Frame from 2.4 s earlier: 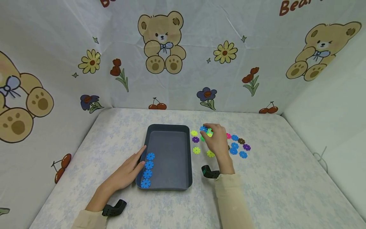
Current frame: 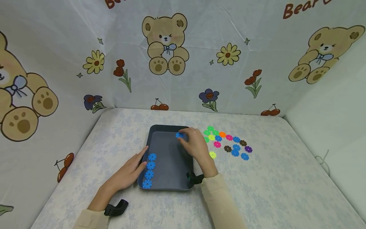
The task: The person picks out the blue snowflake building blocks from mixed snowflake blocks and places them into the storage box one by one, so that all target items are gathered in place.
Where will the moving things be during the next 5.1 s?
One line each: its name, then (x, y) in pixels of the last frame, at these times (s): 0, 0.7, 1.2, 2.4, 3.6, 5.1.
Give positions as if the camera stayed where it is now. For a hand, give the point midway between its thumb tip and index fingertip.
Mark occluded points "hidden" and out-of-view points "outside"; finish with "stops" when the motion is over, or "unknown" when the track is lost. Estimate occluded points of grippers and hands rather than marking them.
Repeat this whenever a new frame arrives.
blue snowflake block: (180, 135) (169, 139) (164, 141) (157, 149) stops
right hand: (180, 136) (170, 140) (165, 142) (158, 150) (157, 150) (164, 147)

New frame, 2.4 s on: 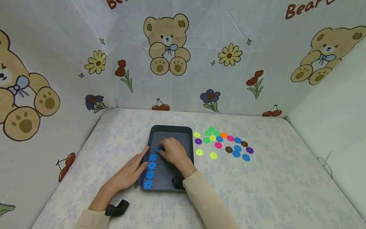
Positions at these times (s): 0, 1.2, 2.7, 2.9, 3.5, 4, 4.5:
right hand: (159, 150) (158, 151) (165, 147) (166, 148) (171, 149) (179, 142) (193, 137)

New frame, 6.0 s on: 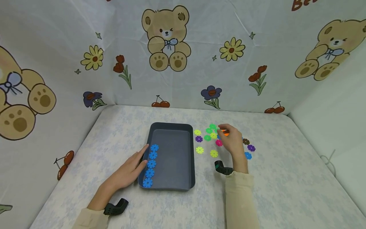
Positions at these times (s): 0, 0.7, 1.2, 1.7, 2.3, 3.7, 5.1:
blue snowflake block: (219, 137) (219, 137) (220, 136) (220, 136) (220, 137) (219, 133) (210, 129)
right hand: (221, 128) (225, 133) (224, 135) (223, 136) (223, 137) (221, 133) (212, 129)

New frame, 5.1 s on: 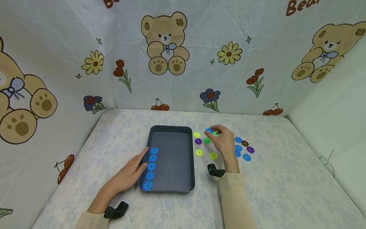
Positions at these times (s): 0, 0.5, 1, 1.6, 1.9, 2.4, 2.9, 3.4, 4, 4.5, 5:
blue snowflake block: (209, 130) (206, 129) (202, 129) (198, 130) (194, 131) (188, 135) (181, 139) (174, 147) (167, 157) (161, 168) (158, 178)
right hand: (210, 131) (207, 130) (204, 130) (199, 131) (195, 132) (188, 136) (181, 141) (174, 149) (167, 159) (161, 170) (158, 181)

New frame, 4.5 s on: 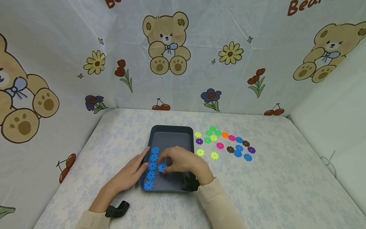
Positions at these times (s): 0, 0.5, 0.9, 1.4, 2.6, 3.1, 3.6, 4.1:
blue snowflake block: (162, 167) (159, 178) (158, 183) (158, 185) stops
right hand: (162, 170) (159, 181) (159, 186) (160, 186) (164, 174) (172, 167) (178, 159) (184, 154)

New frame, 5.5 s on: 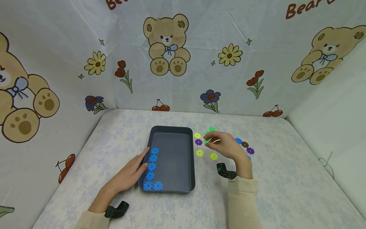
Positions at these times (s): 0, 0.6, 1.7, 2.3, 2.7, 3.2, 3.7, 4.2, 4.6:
blue snowflake block: (237, 154) (237, 154) (237, 154) (237, 152) (237, 153) (236, 149) (234, 147) (231, 146) (228, 145)
right hand: (207, 143) (218, 140) (237, 144) (238, 152) (237, 155) (235, 151) (234, 147) (231, 145) (229, 144)

